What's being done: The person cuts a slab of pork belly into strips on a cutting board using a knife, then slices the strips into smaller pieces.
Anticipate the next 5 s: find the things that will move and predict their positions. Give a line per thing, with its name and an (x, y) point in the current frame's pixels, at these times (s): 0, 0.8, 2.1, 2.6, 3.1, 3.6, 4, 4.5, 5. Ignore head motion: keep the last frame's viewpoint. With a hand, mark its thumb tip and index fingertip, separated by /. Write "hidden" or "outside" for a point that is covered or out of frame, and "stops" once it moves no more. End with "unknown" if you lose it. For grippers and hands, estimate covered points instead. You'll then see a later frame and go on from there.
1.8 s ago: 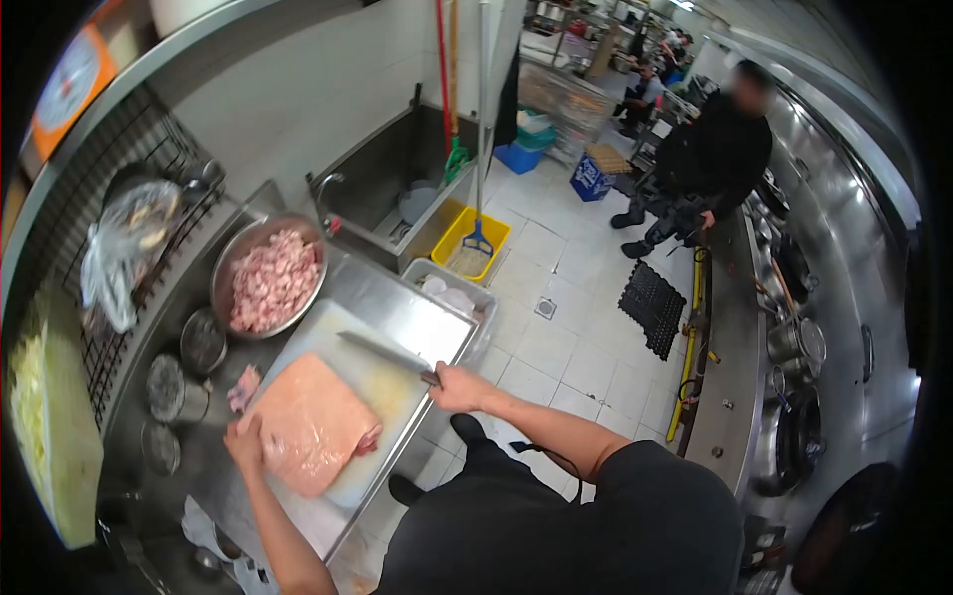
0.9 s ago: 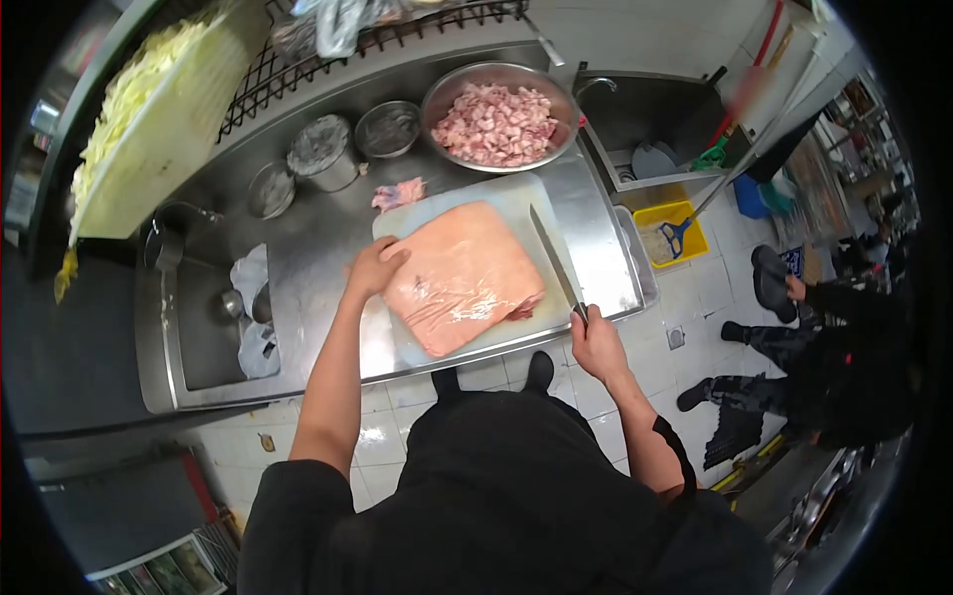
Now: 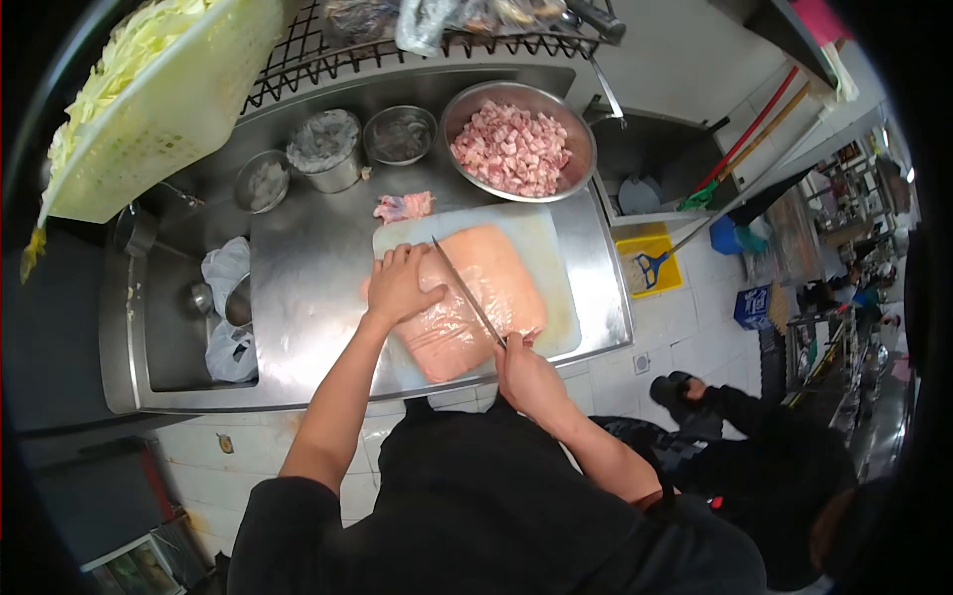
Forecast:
large kitchen knife: (475, 303) (466, 290) (481, 314) (463, 291) (480, 316) (480, 320) (471, 304) (441, 262) (485, 320)
left hand: (440, 285)/(428, 244) (438, 284)/(422, 255) (450, 269)/(423, 247) (439, 263)/(420, 252) (435, 262)/(420, 260) (434, 259)/(419, 258) (428, 269)/(414, 265) (422, 271)/(409, 270) (419, 268)/(402, 267)
right hand: (496, 350)/(511, 347) (485, 326)/(500, 315) (499, 360)/(500, 345) (484, 319)/(483, 312) (509, 370)/(507, 363) (506, 371)/(510, 367) (492, 346)/(499, 344) (468, 293)/(471, 291) (516, 369)/(524, 367)

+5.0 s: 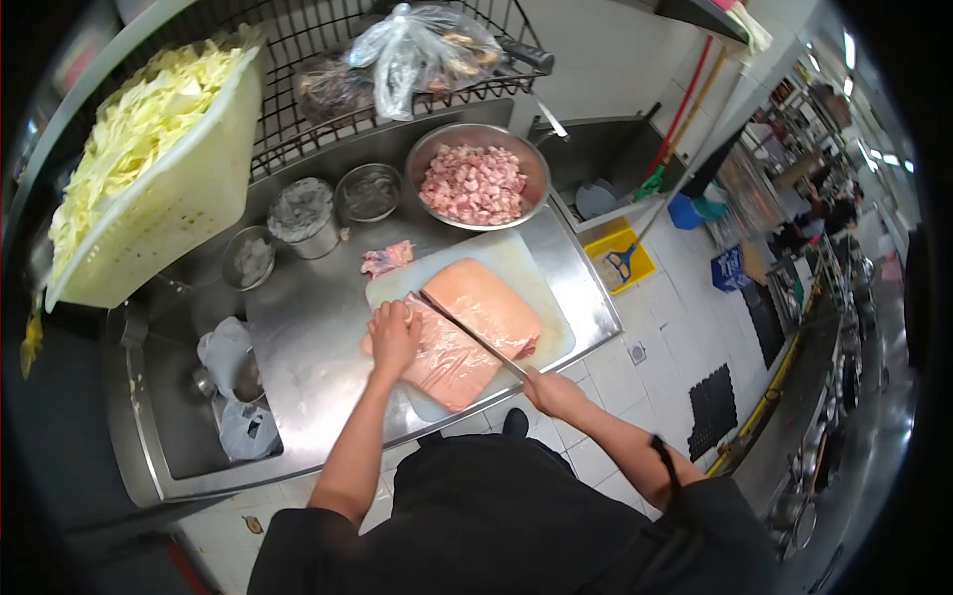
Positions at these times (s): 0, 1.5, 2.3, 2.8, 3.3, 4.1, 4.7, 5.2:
large kitchen knife: (485, 344) (557, 344) (563, 313) (555, 312) (560, 297) (531, 313) (502, 286) (529, 322)
skin-on pork belly slab: (469, 326) (469, 326) (473, 332) (470, 319) (464, 323) (474, 346) stops
rectangular pork belly piece: (435, 360) (305, 305) stops
left hand: (416, 309)/(400, 312) (395, 279)/(391, 251) (485, 362)/(440, 309) (496, 348)/(484, 349) (499, 357)/(499, 299) (501, 308)/(489, 292) (502, 313)/(495, 299) (502, 312)/(494, 298)
right hand: (524, 380)/(531, 376) (573, 379)/(570, 382) (583, 349)/(577, 342) (565, 350)/(567, 338) (574, 333)/(576, 325) (565, 348)/(562, 341) (531, 320)/(525, 305) (551, 347)/(547, 337)

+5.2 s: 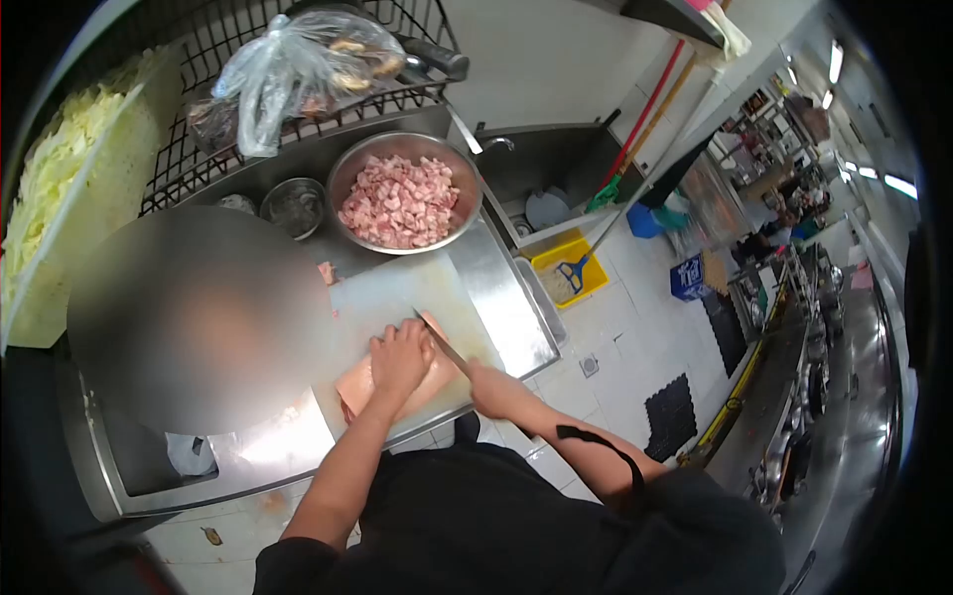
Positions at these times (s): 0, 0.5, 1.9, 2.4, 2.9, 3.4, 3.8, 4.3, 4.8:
large kitchen knife: (451, 353) (431, 332) (447, 325) (432, 345) (400, 317) (424, 338) stops
left hand: (423, 340)/(415, 325) (418, 338)/(411, 324) (407, 341)/(399, 323) (413, 341)/(407, 325) (408, 343)/(403, 327) (413, 347)/(409, 333) (411, 345)/(408, 332) (425, 367)/(412, 340) (425, 367)/(412, 339)
right hand: (474, 380)/(472, 368) (459, 365)/(458, 356) (473, 364)/(471, 351) (465, 379)/(459, 360) (427, 364)/(417, 337) (460, 381)/(448, 360) stops

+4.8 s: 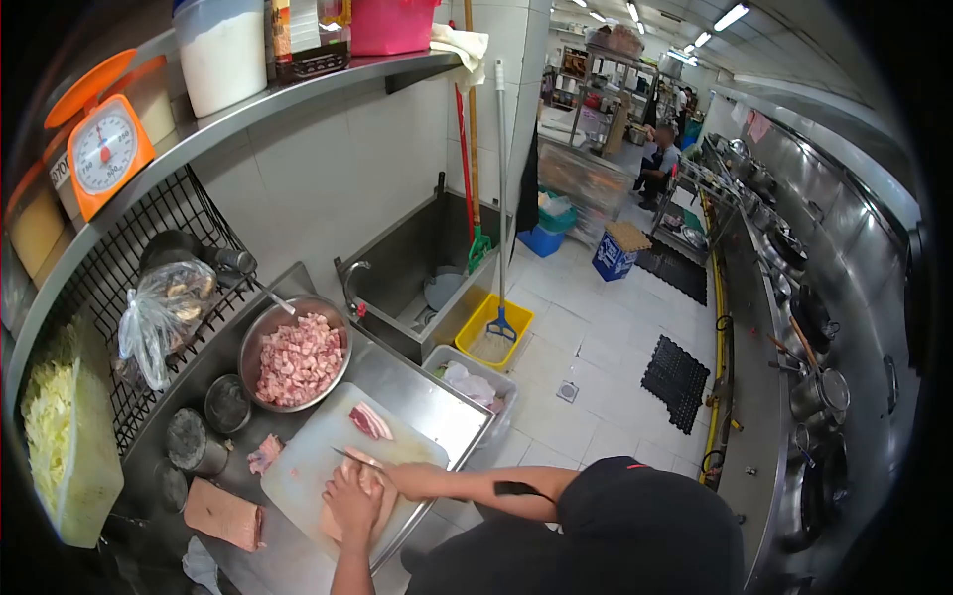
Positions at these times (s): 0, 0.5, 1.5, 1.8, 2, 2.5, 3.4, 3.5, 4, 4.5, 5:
large kitchen knife: (366, 463) (389, 473) (389, 450) (362, 468) (356, 464) (351, 463) (383, 478) (354, 462) (350, 467) (357, 473) (341, 470)
left hand: (378, 481)/(357, 465) (372, 477)/(352, 457) (358, 484)/(337, 468) (358, 481)/(339, 463) (359, 481)/(341, 463) (355, 482)/(340, 467) (348, 476)/(337, 465) (352, 480)/(340, 469) (351, 488)/(336, 473) stops
right hand: (408, 480)/(388, 466) (429, 488)/(413, 476) (404, 464)/(404, 460) (404, 483)/(398, 473) (396, 479)/(386, 469) (391, 476)/(377, 464) (423, 493)/(397, 474) (393, 478)/(372, 459) (393, 480)/(381, 471) (387, 482)/(370, 472) (383, 487)/(367, 479)

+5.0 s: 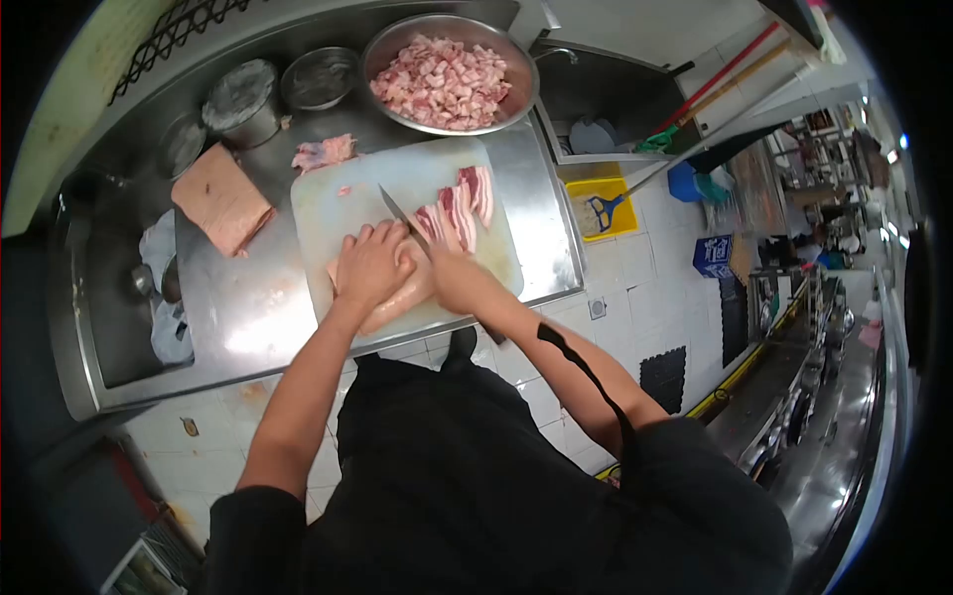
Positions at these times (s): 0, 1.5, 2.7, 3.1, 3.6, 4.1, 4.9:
large kitchen knife: (412, 228) (443, 221) (425, 255) (403, 231) (435, 282) (441, 228) (464, 232)
right hand: (446, 279)/(432, 257) (457, 243)/(459, 232) (456, 297)/(454, 281) (430, 273)/(424, 251) (465, 331)/(461, 298) (453, 266)/(457, 240) (467, 235)/(473, 243)

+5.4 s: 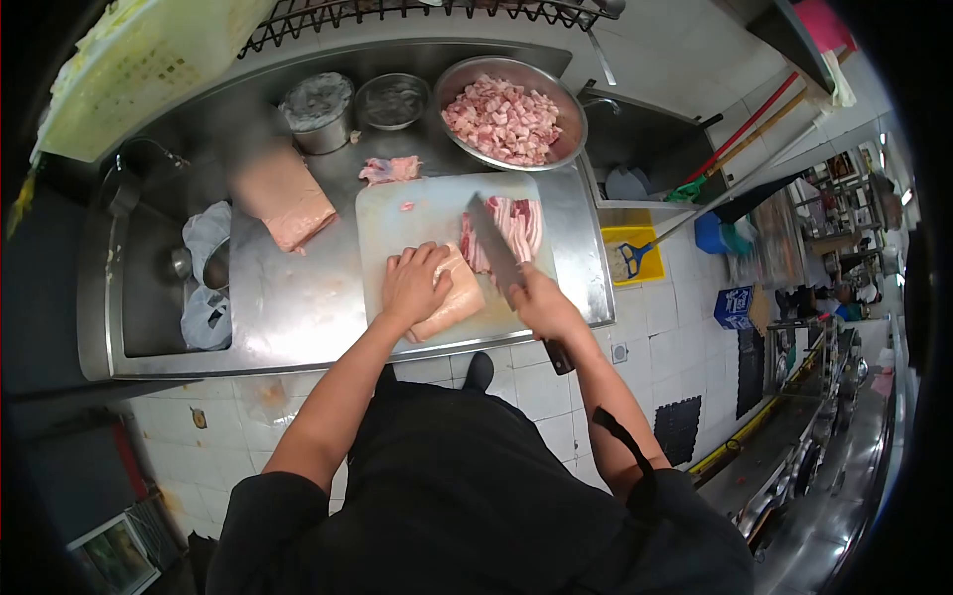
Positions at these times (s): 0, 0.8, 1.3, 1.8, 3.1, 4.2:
large kitchen knife: (499, 256) (460, 260) (469, 275) (451, 260) (472, 270) (449, 263)
right hand: (512, 282)/(517, 267) (482, 300)/(479, 283) (491, 318)/(487, 297) (477, 316)/(473, 293) (499, 307)/(500, 287) (479, 315)/(474, 296)

